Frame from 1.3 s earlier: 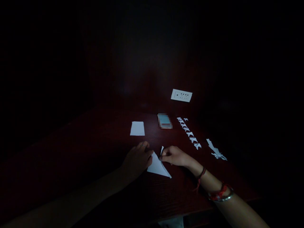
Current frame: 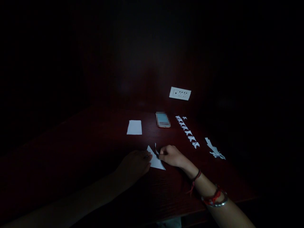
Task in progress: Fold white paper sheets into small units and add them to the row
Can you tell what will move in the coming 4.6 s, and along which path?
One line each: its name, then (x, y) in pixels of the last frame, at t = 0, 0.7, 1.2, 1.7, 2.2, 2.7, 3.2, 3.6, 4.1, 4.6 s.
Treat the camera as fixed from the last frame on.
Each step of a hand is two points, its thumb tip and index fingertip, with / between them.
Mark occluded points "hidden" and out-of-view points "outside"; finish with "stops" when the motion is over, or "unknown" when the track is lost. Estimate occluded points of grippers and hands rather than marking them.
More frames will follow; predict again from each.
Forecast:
folded white paper sheet: (154, 160) (152, 158) (152, 158) (152, 159) (151, 158) (149, 156) (150, 155) (151, 155) (148, 154) (148, 153)
left hand: (148, 162)/(153, 158) (147, 161)/(150, 157) (147, 161)/(150, 158) (147, 162)/(150, 158) (146, 161)/(149, 157) (145, 159)/(147, 155) (146, 159)/(148, 155) (146, 159)/(150, 154) (154, 171)/(161, 164) (153, 170)/(161, 164)

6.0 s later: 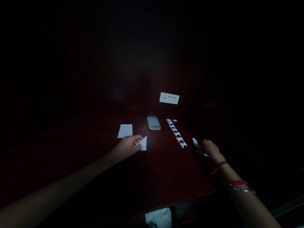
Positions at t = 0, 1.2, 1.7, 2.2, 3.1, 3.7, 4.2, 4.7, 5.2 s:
folded white paper sheet: (143, 144) (147, 153) (149, 153) stops
left hand: (142, 145)/(144, 145) (140, 159)/(145, 154) (139, 158)/(146, 152) (139, 159)/(145, 152) (143, 154)/(147, 152) (144, 153)/(150, 151) (143, 155)/(148, 151) (144, 155)/(149, 151) (145, 154)/(150, 149)
right hand: (200, 147)/(201, 148) (152, 145)/(150, 145) (148, 148)/(144, 150) (149, 149)/(145, 150) (152, 150)/(147, 152) (154, 151)/(149, 150) (157, 149)/(153, 150) (154, 149)/(150, 148) (155, 150)/(154, 150)

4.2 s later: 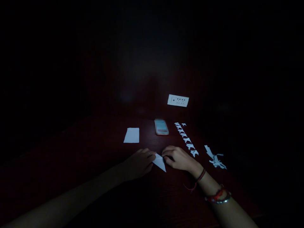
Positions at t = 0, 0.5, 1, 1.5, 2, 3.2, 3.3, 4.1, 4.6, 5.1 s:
folded white paper sheet: (159, 162) (160, 163) (160, 162) (158, 156) (162, 160) (161, 162) (161, 162) (161, 162) stops
left hand: (152, 164)/(157, 160) (153, 164)/(159, 160) (153, 164)/(159, 158) (153, 163)/(157, 157) (156, 170)/(160, 164) (156, 171)/(162, 165) (156, 171)/(162, 165) (156, 171)/(161, 164) (155, 172)/(163, 162) (154, 173)/(162, 162)
right hand: (167, 159)/(162, 160) (163, 158)/(159, 156) (165, 159)/(163, 159) (168, 155)/(165, 153) (165, 157)/(167, 152) (166, 162)/(161, 163) (166, 160)/(161, 160) (167, 161)/(162, 164) (168, 164)/(163, 167) (167, 164)/(161, 162)

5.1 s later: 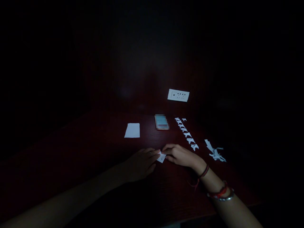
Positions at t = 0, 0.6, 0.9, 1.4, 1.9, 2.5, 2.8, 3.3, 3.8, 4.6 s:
folded white paper sheet: (161, 157) (160, 156) (159, 155) (156, 157) (156, 156) (152, 153) (155, 154) (156, 152) (158, 148) (157, 149)
left hand: (154, 165)/(162, 155) (154, 164)/(162, 156) (154, 163)/(161, 155) (153, 151)/(155, 152) (154, 152)/(156, 154) (149, 150)/(150, 154) (150, 149)/(151, 152) (151, 148)/(151, 151) (151, 146)/(153, 147) (153, 148)/(156, 150)

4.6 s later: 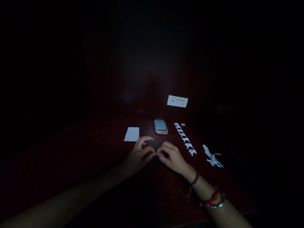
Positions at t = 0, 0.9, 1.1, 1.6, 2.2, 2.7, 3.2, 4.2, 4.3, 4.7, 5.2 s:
left hand: (153, 153)/(155, 155) (147, 150)/(149, 151) (148, 150)/(151, 152) (149, 149)/(152, 150) (151, 152)/(153, 154) (150, 151)/(151, 153) (151, 150)/(154, 145) (150, 153)/(152, 156) stops
right hand: (159, 155)/(158, 156) (166, 152)/(165, 154) (163, 153)/(160, 151) (164, 148)/(162, 148) (161, 148)/(160, 147) (161, 153)/(157, 143) (160, 151)/(158, 150) (161, 154)/(162, 156) (163, 153)/(163, 155) (161, 154)/(160, 152) (159, 157)/(158, 157)

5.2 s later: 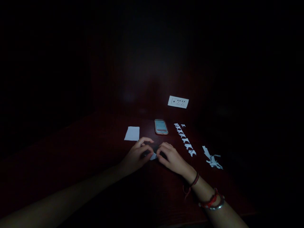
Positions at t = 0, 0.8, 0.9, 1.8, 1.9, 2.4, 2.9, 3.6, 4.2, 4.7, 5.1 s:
folded white paper sheet: (154, 156) (154, 156) (154, 158) (157, 151) (156, 153) (155, 155) (155, 155) (153, 158) (154, 158) (155, 162) (155, 161)
left hand: (151, 153)/(153, 155) (152, 153)/(154, 155) (152, 154)/(154, 156) (149, 151)/(151, 150) (149, 152)/(152, 152) (150, 155)/(153, 157) (150, 156)/(153, 157) (151, 160)/(155, 149) (150, 160)/(149, 161) (151, 167)/(154, 166) (151, 166)/(152, 163)
right hand: (159, 157)/(158, 156) (158, 155)/(158, 156) (158, 155)/(157, 156) (165, 150)/(163, 151) (163, 151)/(161, 152) (160, 154)/(159, 155) (160, 157)/(159, 155) (159, 161)/(157, 158) (161, 159)/(162, 160) (164, 162)/(156, 160) (161, 167)/(157, 161)

